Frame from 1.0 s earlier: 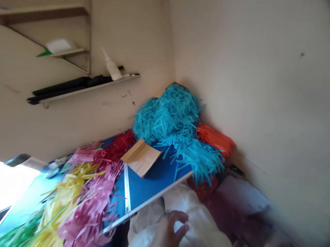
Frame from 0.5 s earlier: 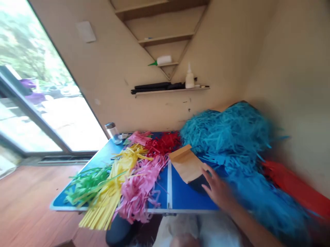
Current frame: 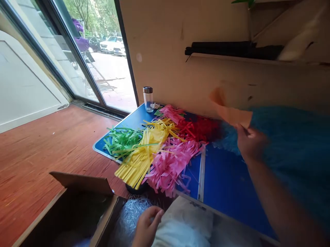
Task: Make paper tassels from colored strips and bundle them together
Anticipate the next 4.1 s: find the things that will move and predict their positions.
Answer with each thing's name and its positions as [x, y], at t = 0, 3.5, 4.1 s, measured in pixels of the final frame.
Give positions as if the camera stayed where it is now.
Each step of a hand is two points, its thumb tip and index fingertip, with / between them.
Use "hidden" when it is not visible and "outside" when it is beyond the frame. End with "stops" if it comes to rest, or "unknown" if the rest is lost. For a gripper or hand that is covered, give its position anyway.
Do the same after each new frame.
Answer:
brown paper envelope: [230, 111] [207, 117] [207, 117]
right hand: [238, 124]/[238, 128] outside outside

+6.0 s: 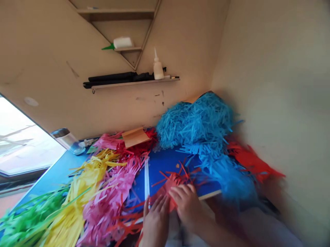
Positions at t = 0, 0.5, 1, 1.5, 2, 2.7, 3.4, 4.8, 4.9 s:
orange fringed tissue paper tassel: [168, 192] [168, 190] [172, 188] [172, 193] [170, 192] [171, 188] [171, 189] [171, 185] [171, 186]
left hand: [163, 207]/[171, 196] [155, 200]/[160, 195] [166, 201]/[173, 196] [170, 214]/[177, 196] [134, 206]/[139, 192] [162, 199]/[167, 197] [161, 188]/[161, 196] [164, 191]/[168, 190] [163, 191]/[168, 190]

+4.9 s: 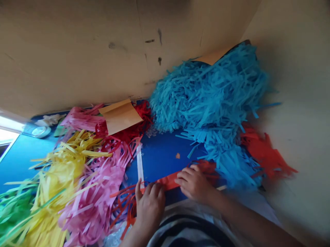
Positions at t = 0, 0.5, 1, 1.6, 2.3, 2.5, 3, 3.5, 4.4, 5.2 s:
left hand: [160, 190]/[165, 187] [158, 189]/[161, 189] [160, 180]/[157, 189] [165, 184]/[164, 185] [157, 182]/[158, 184] [158, 179]/[156, 184] [160, 185]/[166, 180] [162, 180]/[167, 179] [158, 181]/[160, 183] [166, 184]/[169, 186]
right hand: [180, 182]/[178, 182] [181, 178]/[181, 179] [180, 171]/[186, 175] [174, 177]/[177, 179] [183, 173]/[185, 176] [183, 171]/[187, 176] [174, 177]/[173, 179] [171, 176]/[171, 178] [183, 171]/[186, 173] [170, 181]/[172, 185]

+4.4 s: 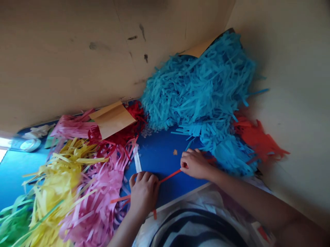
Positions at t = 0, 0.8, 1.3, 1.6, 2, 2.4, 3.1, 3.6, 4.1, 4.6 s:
orange fringed tissue paper tassel: [169, 176] [167, 179] [172, 204] [158, 214] [141, 222] [129, 234] [133, 214] [140, 210] [143, 210] [147, 206]
left hand: [158, 180]/[159, 182] [164, 182]/[168, 183] [155, 195]/[161, 192] [154, 190]/[159, 187] [142, 203]/[146, 202] [119, 206]/[125, 203] [152, 185]/[156, 185] [150, 189]/[153, 188] [156, 188]/[158, 190] [158, 187]/[161, 190]
right hand: [182, 166]/[185, 169] [169, 178]/[171, 181] [160, 191]/[164, 191] [156, 183]/[160, 182] [144, 191]/[149, 193] [140, 159]/[137, 162] [157, 180]/[156, 177] [160, 182]/[157, 179] [162, 182]/[161, 186] [164, 184]/[162, 188]

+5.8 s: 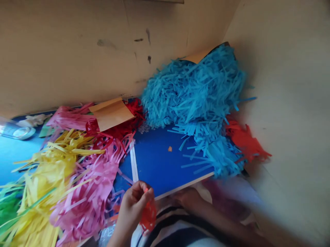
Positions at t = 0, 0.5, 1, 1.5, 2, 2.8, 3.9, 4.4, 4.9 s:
orange fringed tissue paper tassel: [148, 211] [144, 216] [138, 205] [146, 209] [161, 204] [159, 199] hidden hidden hidden
thin white ribbon: hidden hidden [193, 180] [188, 164] [164, 178] [157, 182] [210, 170] [233, 153] [212, 165]
blue paper tassel: hidden hidden hidden hidden hidden hidden hidden [247, 110] [164, 192]
left hand: [153, 188]/[148, 194] [151, 198]/[152, 203] [167, 204]/[164, 212] [154, 204]/[157, 206] [152, 185]/[152, 183] [153, 181]/[152, 180] unknown

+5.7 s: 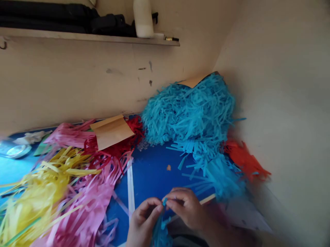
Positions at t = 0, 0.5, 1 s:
blue paper tassel: [161, 228] [168, 219] [157, 237]
right hand: [167, 200]/[163, 208] [167, 205]/[162, 208] [170, 195]/[163, 183]

